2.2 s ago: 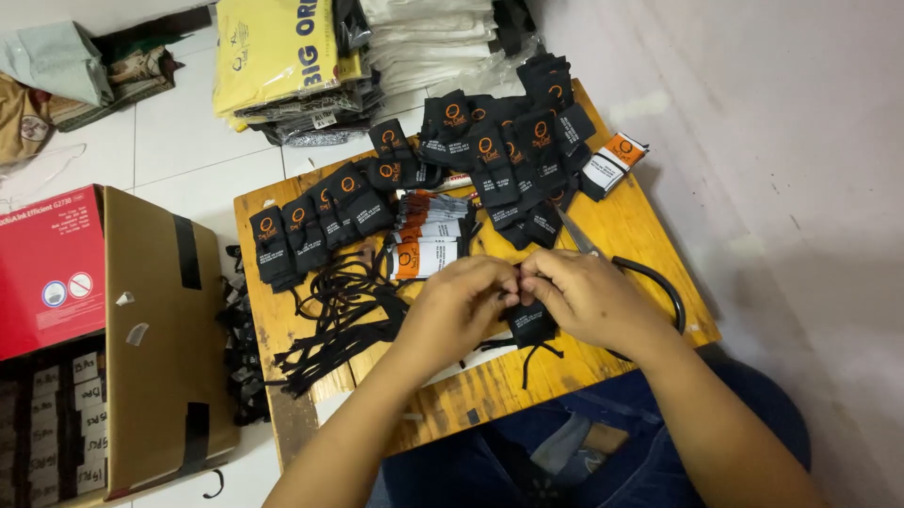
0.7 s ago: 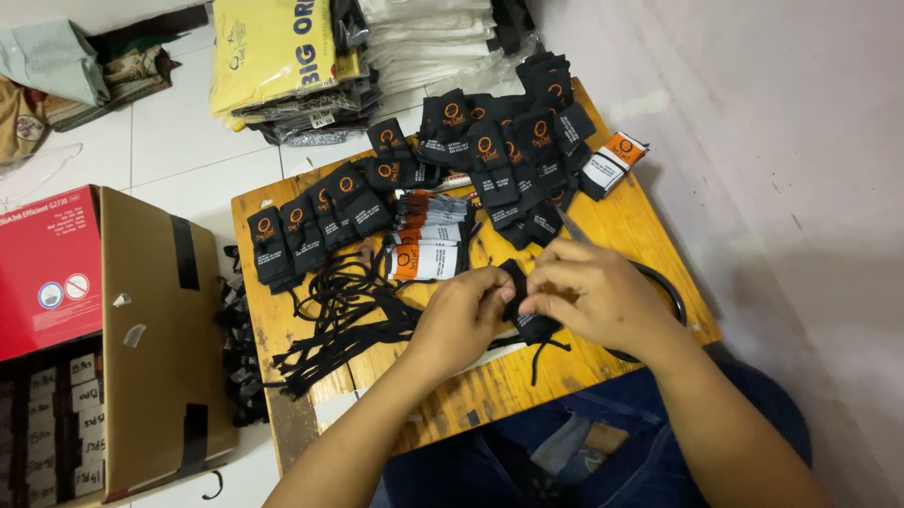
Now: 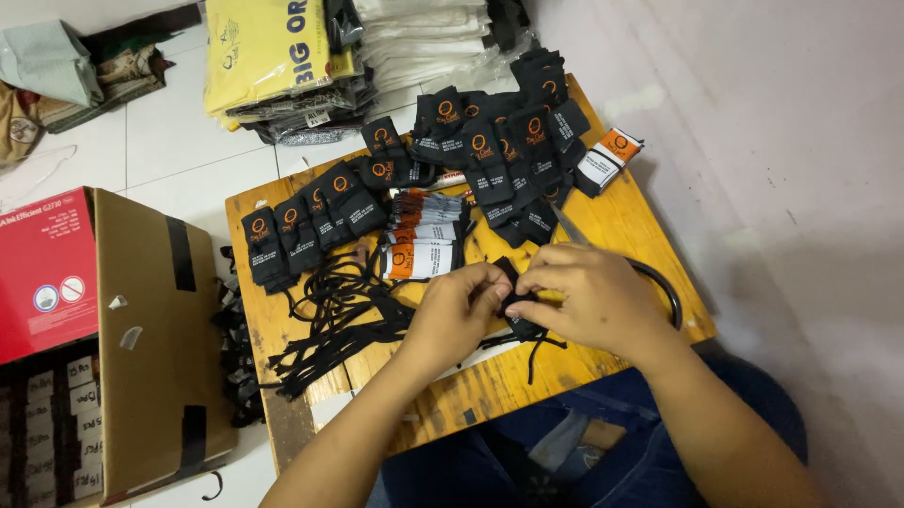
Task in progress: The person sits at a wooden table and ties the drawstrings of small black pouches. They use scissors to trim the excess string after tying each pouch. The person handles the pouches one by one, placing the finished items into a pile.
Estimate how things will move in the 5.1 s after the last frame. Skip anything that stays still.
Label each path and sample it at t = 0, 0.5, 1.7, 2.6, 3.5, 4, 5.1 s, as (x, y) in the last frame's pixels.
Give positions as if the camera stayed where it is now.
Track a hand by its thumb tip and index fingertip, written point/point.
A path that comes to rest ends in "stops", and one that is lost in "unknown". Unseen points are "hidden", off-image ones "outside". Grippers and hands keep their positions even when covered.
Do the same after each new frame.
left hand: (505, 287)/(511, 290) (502, 294)/(505, 291) (489, 302)/(503, 292) (493, 291)/(499, 298) (507, 297)/(517, 284) (512, 305)/(519, 291) (504, 291)/(511, 290)
right hand: (519, 301)/(521, 295) (545, 277)/(542, 279) (572, 265)/(539, 282) (564, 262)/(552, 307) (523, 297)/(517, 299) (524, 282)/(519, 276) (522, 287)/(503, 262)

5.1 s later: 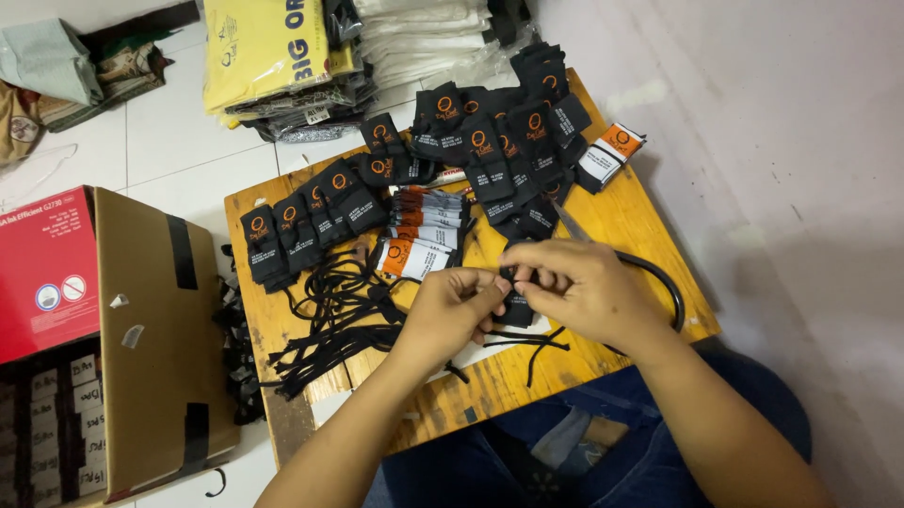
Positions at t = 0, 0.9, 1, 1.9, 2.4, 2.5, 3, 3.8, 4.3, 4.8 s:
black label bundle with orange logo: (517, 295) (510, 278) (510, 280) (505, 280) (506, 281) (505, 281) stops
left hand: (504, 290)/(511, 289) (496, 283)/(505, 280) (501, 280)/(510, 278) (502, 281)/(507, 281) (487, 283)/(494, 280) (484, 283)/(492, 280) (484, 296)/(485, 294) (486, 293)/(485, 293) (494, 292)/(503, 280) (491, 294)/(493, 294)
right hand: (522, 286)/(503, 261) (517, 267)/(512, 266) (514, 270)/(512, 270) (518, 280)/(512, 278) (522, 283)/(529, 290) (524, 284)/(531, 291) (529, 282)/(538, 286) (532, 290)/(531, 274) (522, 289)/(514, 278) (526, 290)/(520, 286)

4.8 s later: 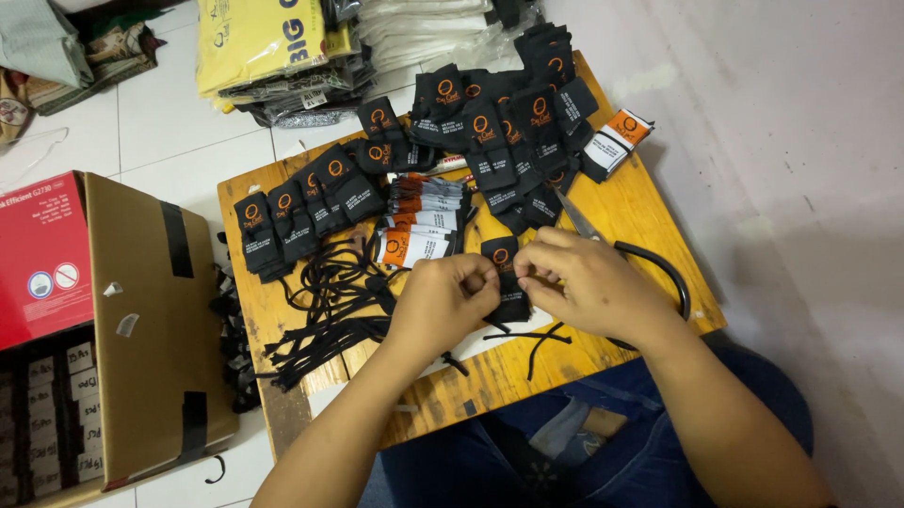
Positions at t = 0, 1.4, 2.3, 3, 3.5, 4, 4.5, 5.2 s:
black-handled scissors: (592, 236) (592, 236) (592, 236) (592, 236) (592, 236) (592, 236) (595, 251) (554, 371)
black tying string: (506, 275) (504, 275) (512, 282) (494, 292) (493, 280) (495, 286) (492, 284) (477, 290)
left hand: (493, 285)/(495, 285) (477, 293)/(485, 290) (482, 299)/(488, 305) (486, 296)/(487, 296) (499, 305)/(485, 290) (488, 301)/(490, 287) (476, 292)/(487, 286) (478, 284)/(473, 281)
right hand: (529, 282)/(523, 278) (536, 273)/(529, 275) (537, 266)/(538, 271) (558, 253)/(548, 263) unknown

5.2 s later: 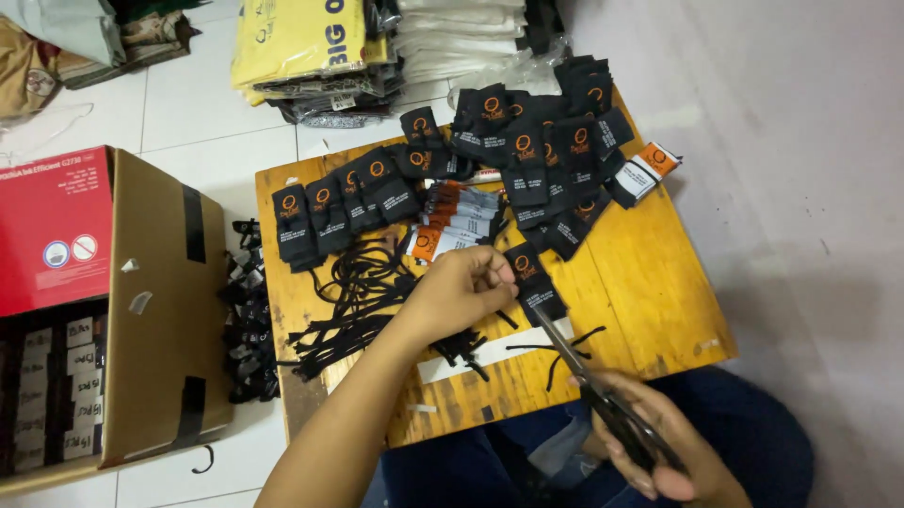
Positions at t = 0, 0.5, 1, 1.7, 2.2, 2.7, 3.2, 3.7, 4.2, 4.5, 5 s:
black label bundle with orange logo: (534, 285) (534, 285) (534, 285) (534, 285) (530, 284) (554, 289) (590, 280) (553, 292) (584, 154) (569, 147) (569, 147)
black-handled scissors: (588, 381) (581, 366) (571, 349) (599, 349) (639, 324) (628, 324) stops
black tying string: (511, 298) (511, 301) (509, 304) (499, 314) hidden hidden hidden (520, 328) stops
left hand: (512, 292)/(508, 289) (515, 301)/(500, 295) (514, 302)/(497, 296) (498, 289)/(477, 282) (506, 307)/(531, 280) (534, 284)/(540, 283) (554, 307)/(559, 291) (539, 278)/(537, 264) (476, 222)/(496, 222) (462, 218)/(482, 235) (447, 228)/(467, 174)
right hand: (676, 454)/(581, 378) (655, 412)/(557, 383) (605, 366)/(545, 368) (639, 401)/(572, 364) (646, 376)/(657, 320) (650, 361)/(655, 325) (600, 308)/(617, 248) (570, 322)/(587, 268) (584, 164)/(600, 150) (609, 184)/(614, 175) (625, 357)/(626, 266)

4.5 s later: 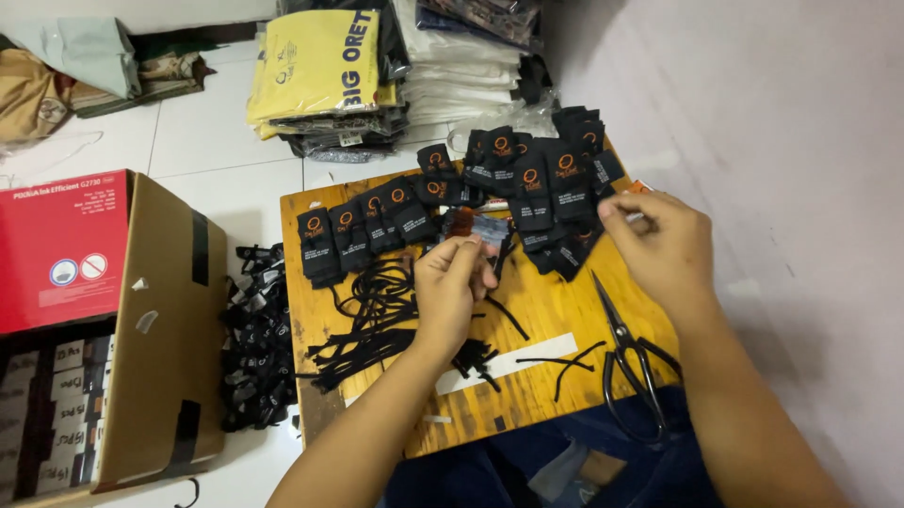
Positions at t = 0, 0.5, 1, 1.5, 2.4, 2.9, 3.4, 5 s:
black-handled scissors: (621, 334) (621, 334) (621, 334) (634, 314) (625, 302) stops
stack of white and orange labels: (476, 233) (484, 251) (491, 253) (508, 288) (510, 287) (507, 289) (499, 283) (499, 283)
clear plastic bag: hidden hidden hidden hidden hidden (693, 240) (716, 284) (672, 217)
bunch of black and orange-white labels: hidden hidden hidden hidden hidden hidden (671, 311) (553, 282)
left hand: (478, 237)/(495, 253) (461, 248)/(482, 200) (478, 262)/(487, 237) (508, 288)/(518, 255) (521, 279)/(529, 244) (523, 280)/(523, 248) (568, 324)/(557, 238) (457, 261)/(469, 214)
right hand: (605, 212)/(608, 205) (622, 369)/(619, 286) (625, 380)/(627, 289) (634, 354)/(624, 297) (657, 281)/(658, 272) (691, 259)/(677, 263) (843, 358)/(760, 323) (798, 143)/(827, 8)

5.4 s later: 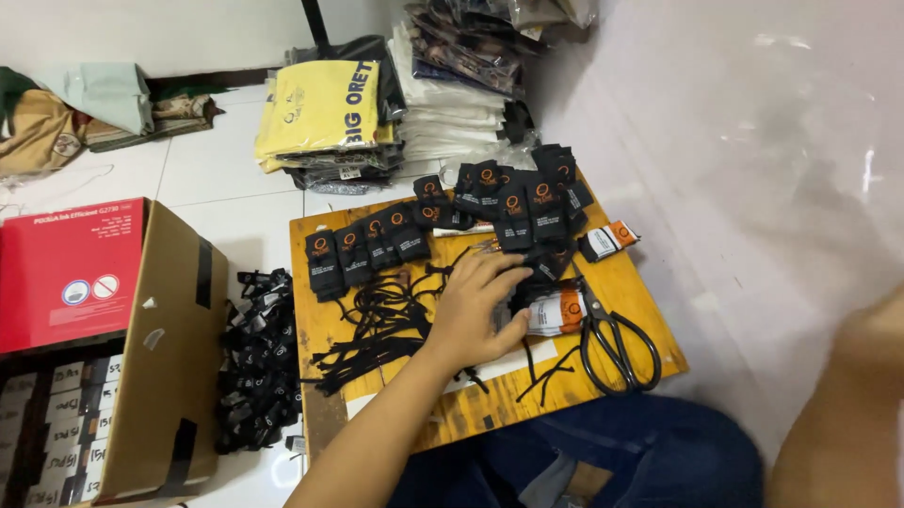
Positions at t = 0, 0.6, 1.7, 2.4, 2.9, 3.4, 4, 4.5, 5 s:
clear plastic bag: (651, 321) (673, 388) hidden hidden hidden hidden hidden hidden hidden
bunch of black and orange-white labels: (554, 305) (554, 305) (539, 319) (546, 323) (557, 317) (567, 303) (549, 332) (560, 316) (556, 316)
single black label with orange logo: hidden hidden hidden hidden hidden (519, 313) (516, 301) (489, 277) (506, 285)
left hand: (527, 315)/(531, 273) (453, 252)/(456, 246) (451, 269)/(458, 263) (547, 319)/(541, 308) (516, 288)/(520, 285) (493, 271)/(547, 306) (524, 283)/(530, 268) (483, 260)/(497, 251) (497, 266)/(516, 262)

